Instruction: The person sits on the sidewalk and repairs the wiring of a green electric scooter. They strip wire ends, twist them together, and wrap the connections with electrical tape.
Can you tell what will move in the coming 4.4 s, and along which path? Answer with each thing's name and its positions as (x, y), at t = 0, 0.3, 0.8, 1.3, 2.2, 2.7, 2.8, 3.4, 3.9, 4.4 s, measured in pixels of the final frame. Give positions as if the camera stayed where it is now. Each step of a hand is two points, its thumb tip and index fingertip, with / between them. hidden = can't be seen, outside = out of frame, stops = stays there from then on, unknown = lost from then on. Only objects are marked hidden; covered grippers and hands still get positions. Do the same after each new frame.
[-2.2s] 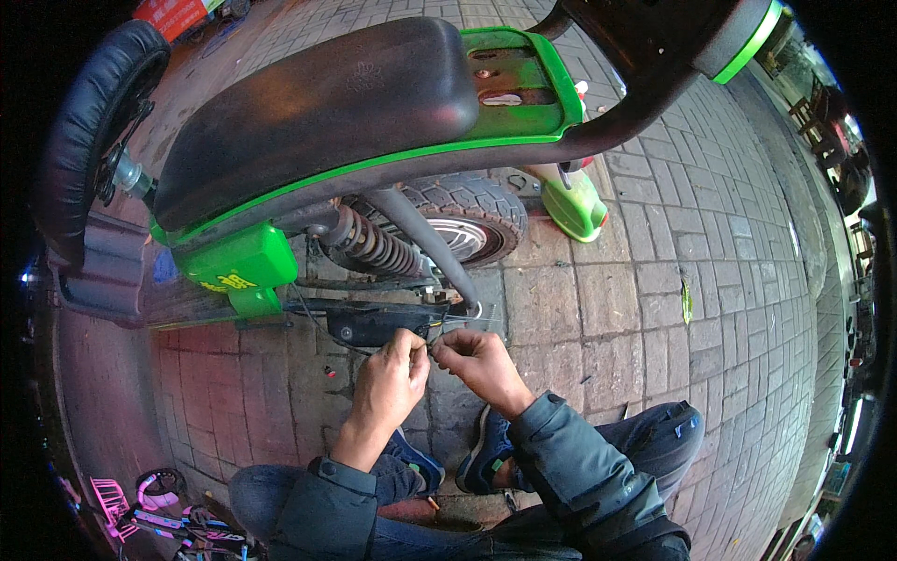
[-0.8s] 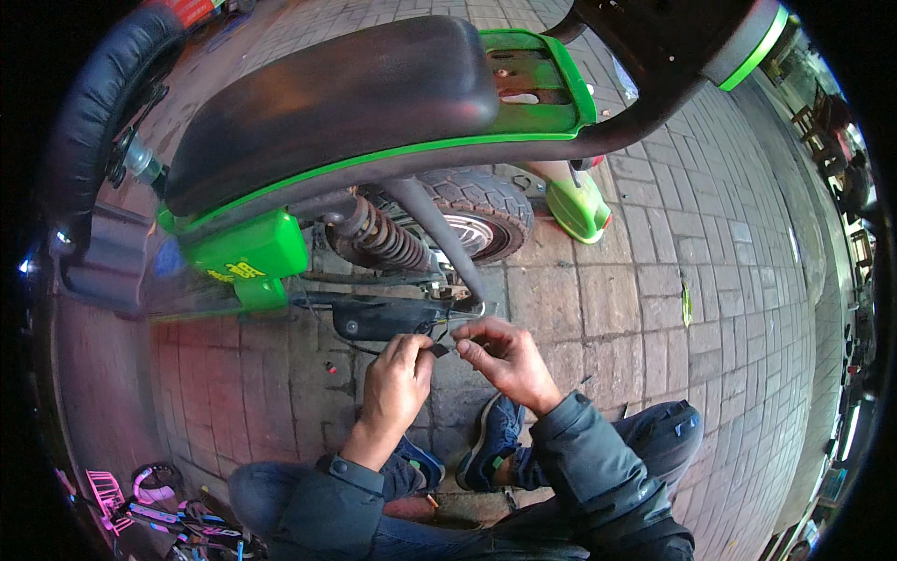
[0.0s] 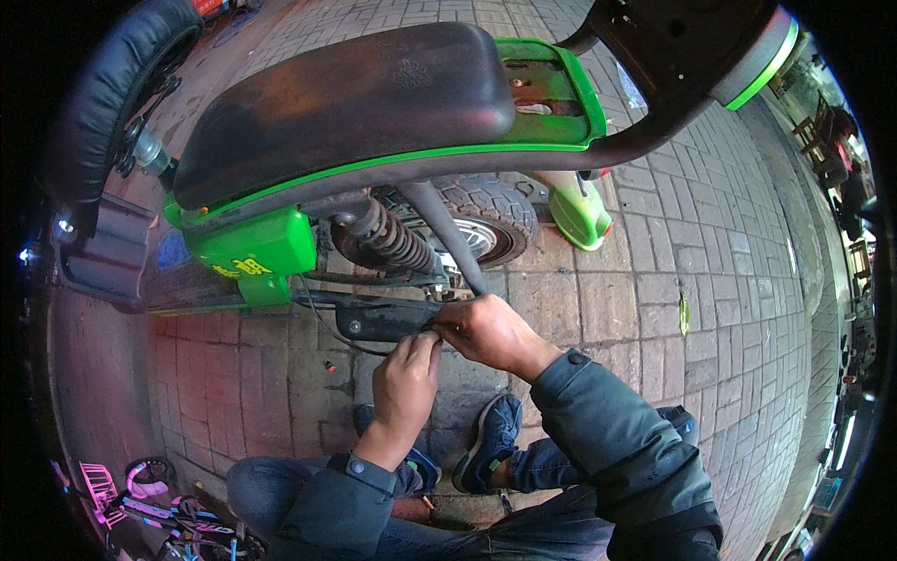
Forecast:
right hand: (443, 334)/(446, 328) (444, 332)/(450, 327) (462, 323)/(452, 313) (464, 327)/(452, 316) (453, 339)/(451, 331) (453, 330)/(458, 325) (452, 329)/(457, 325) (456, 345)/(451, 332) (447, 331)/(452, 329) (456, 338)/(451, 330)

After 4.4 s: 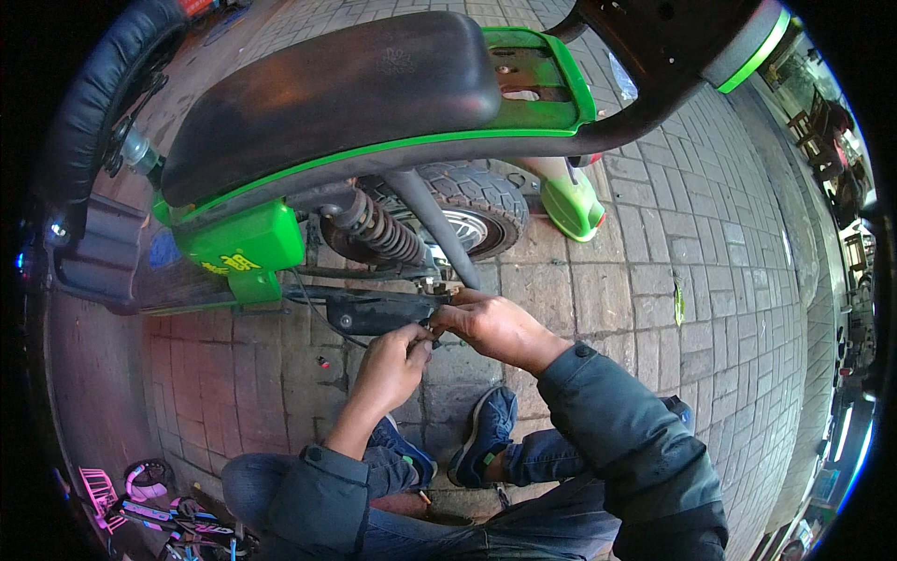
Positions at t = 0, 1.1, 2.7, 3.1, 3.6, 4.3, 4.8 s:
scooter wire bundle: (429, 327) (432, 326) (432, 326) (437, 319) (471, 324) stops
black electrical tape strip: hidden hidden hidden hidden (611, 422) (579, 388) (532, 427)
left hand: (427, 345)/(428, 342) (425, 340)/(426, 331) (434, 341)/(429, 339) (425, 330)/(420, 323) (591, 457)/(591, 434) (560, 410)/(552, 405) (520, 437)/(516, 435)
right hand: (447, 331)/(442, 323) (446, 337)/(440, 323) (443, 333)/(441, 320) (461, 483)/(460, 465) (454, 487)/(447, 463) (536, 436)/(503, 424) (550, 427)/(532, 423)

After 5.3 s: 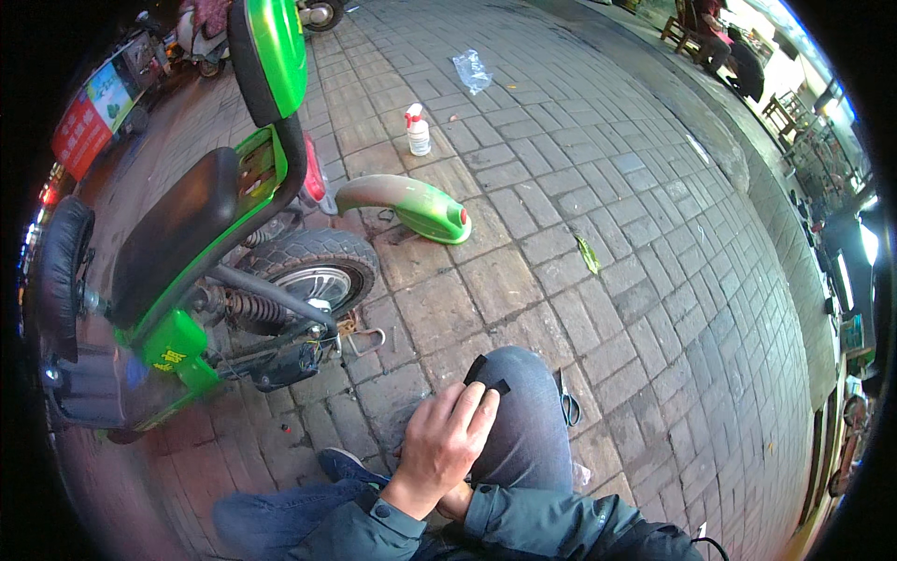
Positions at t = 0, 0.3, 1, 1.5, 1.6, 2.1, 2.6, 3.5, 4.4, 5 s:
scooter wire bundle: (317, 348) (317, 348) (306, 352) (303, 355) (304, 355) (301, 359) (299, 358) (301, 351) (311, 351) (318, 346)
black electrical tape strip: (499, 388) (496, 385) (560, 363) stops
left hand: (484, 413)/(492, 391) (486, 439)/(506, 385) (307, 360)/(298, 343) (307, 359)/(304, 352) (309, 363)/(306, 355) (303, 374)/(306, 368) (303, 373)/(302, 373) (309, 375)/(306, 367) (317, 368)/(315, 361) (324, 361)/(325, 354)
right hand: (406, 457)/(392, 458) (401, 456)/(390, 461) (336, 391)/(342, 380) (322, 380)/(327, 383) (323, 373)/(325, 381) (321, 364)/(316, 376) (320, 361)/(314, 365) (325, 378)/(323, 365) (330, 361)/(330, 361) (334, 362)/(336, 360)

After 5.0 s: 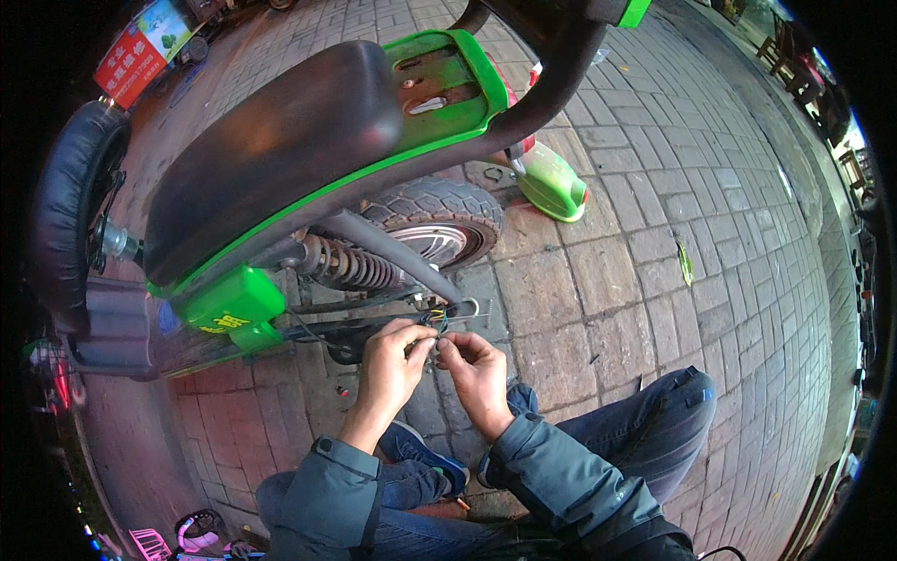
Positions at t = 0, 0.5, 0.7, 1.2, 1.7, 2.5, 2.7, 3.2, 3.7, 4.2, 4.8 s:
right hand: (440, 341)/(439, 337) (451, 348)/(454, 321) (452, 345)/(453, 324) (450, 343)/(452, 329) (449, 335)/(450, 335) (447, 345)/(462, 319) (447, 339)/(450, 334) (444, 332)/(446, 324) stops

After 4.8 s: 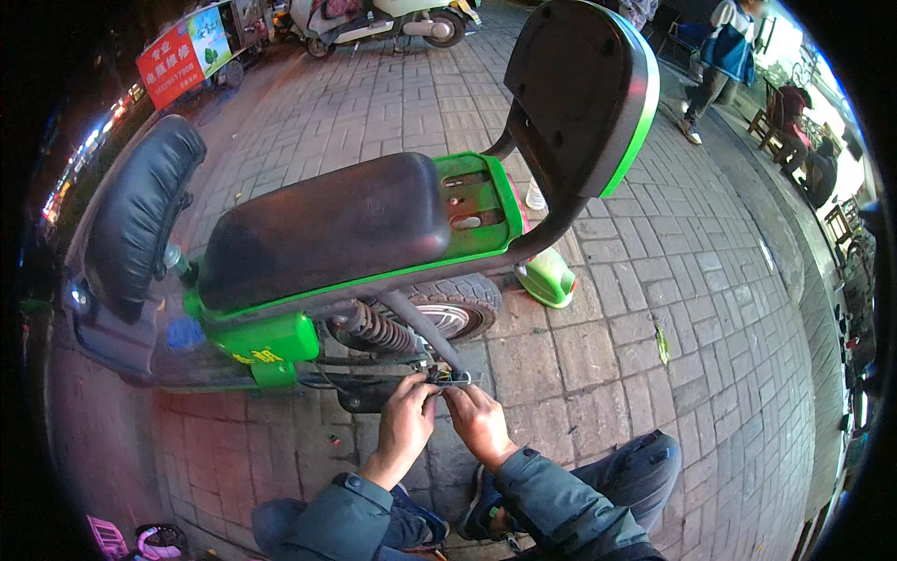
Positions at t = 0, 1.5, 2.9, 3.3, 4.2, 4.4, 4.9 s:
scooter wire bundle: (440, 379) (436, 380) (437, 385) (430, 389) (427, 388) (432, 388) (426, 395)
left hand: (434, 397)/(434, 388) (431, 397)/(430, 393) (429, 393)/(427, 390) (423, 402)/(417, 399) (416, 398)/(411, 397) (420, 398)/(418, 392) (420, 407)/(415, 403)
right hand: (445, 401)/(448, 388) (441, 379)/(434, 389) (437, 382)/(431, 392) (433, 384)/(427, 392) (431, 386)/(425, 395) stops

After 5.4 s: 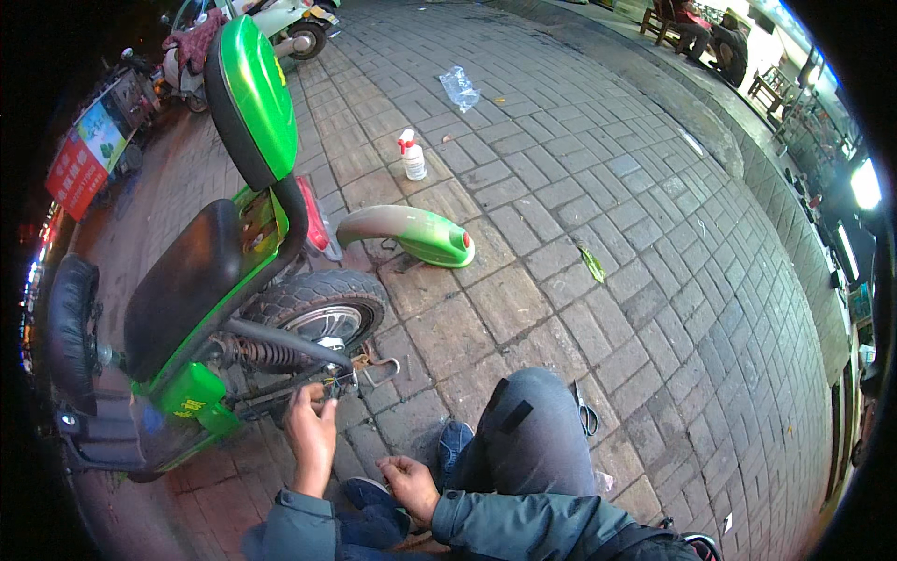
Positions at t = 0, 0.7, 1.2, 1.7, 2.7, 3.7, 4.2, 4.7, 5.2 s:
black electrical tape strip: (498, 393) (485, 404) (384, 425) (361, 408) (323, 394) (326, 402) (327, 406) (323, 402) (320, 404)
left hand: (334, 396)/(325, 390) (471, 404)/(471, 407) (373, 426)/(391, 426) (364, 431)/(370, 425) (331, 405)/(327, 390) (339, 412)/(338, 408) stops
right hand: (379, 460)/(374, 463) (378, 480)/(372, 468) (408, 412)/(380, 409) (388, 406)/(380, 414) (343, 405)/(342, 405) (349, 410)/(352, 408) (349, 411)/(356, 411) (355, 397)/(352, 405) (349, 402)/(349, 401)

